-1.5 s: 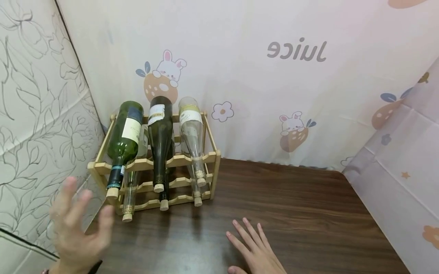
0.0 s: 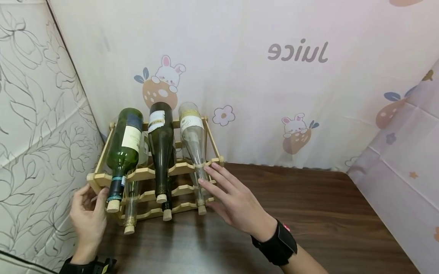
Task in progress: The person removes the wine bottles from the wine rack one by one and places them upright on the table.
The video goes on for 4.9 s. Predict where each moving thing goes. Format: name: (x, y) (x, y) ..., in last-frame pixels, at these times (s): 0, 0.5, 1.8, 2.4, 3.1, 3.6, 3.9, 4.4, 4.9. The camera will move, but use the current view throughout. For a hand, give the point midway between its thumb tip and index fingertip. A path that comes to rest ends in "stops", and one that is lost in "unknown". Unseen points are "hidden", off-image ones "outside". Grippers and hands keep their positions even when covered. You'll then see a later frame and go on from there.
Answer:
clear wine bottle with white and gold label: (193, 141) (193, 141) (211, 128) (271, 124) (335, 154) (347, 165) (347, 168) stops
right hand: (210, 193) (207, 179) (227, 160) (293, 150) (362, 141) (374, 143) (375, 141) stops

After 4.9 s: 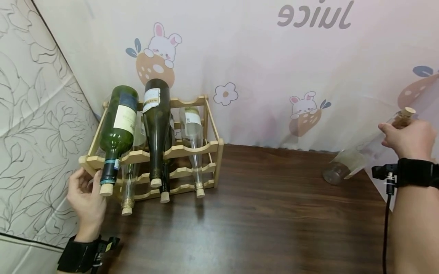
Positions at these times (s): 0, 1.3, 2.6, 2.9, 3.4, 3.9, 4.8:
dark olive tapered wine bottle: (156, 124) (156, 124) (156, 124) (156, 124) (156, 124) (156, 124) (164, 111)
right hand: (397, 126) (418, 112) (216, 165) (190, 165) (161, 166) (157, 160) (174, 130)

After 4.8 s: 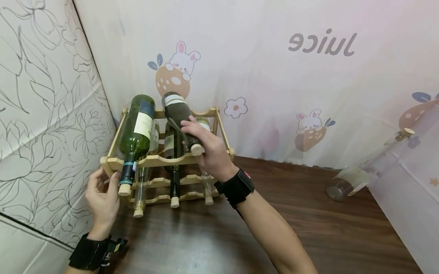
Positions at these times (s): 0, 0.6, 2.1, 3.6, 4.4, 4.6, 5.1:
dark olive tapered wine bottle: (181, 119) (205, 117) (312, 145) (326, 159) stops
right hand: (191, 137) (223, 135) (334, 130) (352, 134) stops

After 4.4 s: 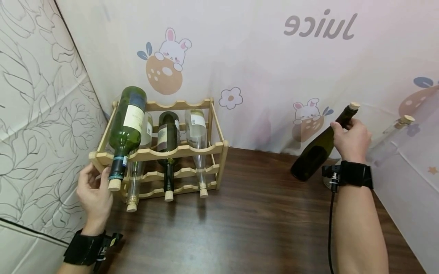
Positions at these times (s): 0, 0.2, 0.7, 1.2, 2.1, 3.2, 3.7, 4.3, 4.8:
green wine bottle with blue and cream label: (127, 130) (127, 130) (127, 130) (127, 130) (127, 130) (128, 128) (125, 118) (163, 93) (234, 94)
right hand: (349, 120) (350, 120) (350, 120) (338, 107) (134, 162) (125, 156) (125, 132) (170, 107) (240, 94)

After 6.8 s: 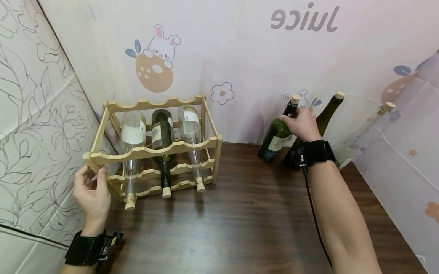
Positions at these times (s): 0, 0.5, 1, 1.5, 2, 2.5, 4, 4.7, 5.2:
right hand: (291, 117) (292, 116) (293, 115) (292, 113) (292, 113) (292, 113) (223, 170) (202, 168) (202, 162)

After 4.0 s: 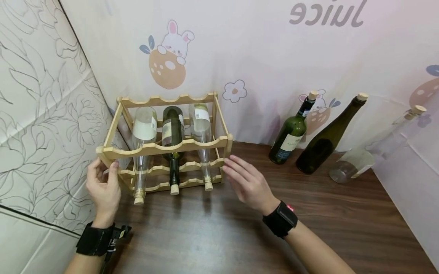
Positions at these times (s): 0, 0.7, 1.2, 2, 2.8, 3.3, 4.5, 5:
clear wine bottle with white label: (202, 135) (202, 135) (202, 135) (201, 135) (202, 135) (204, 139) (213, 176) (220, 193)
right hand: (233, 171) (212, 167) (212, 161) (208, 159) (208, 156) (213, 166) (228, 211) (237, 233)

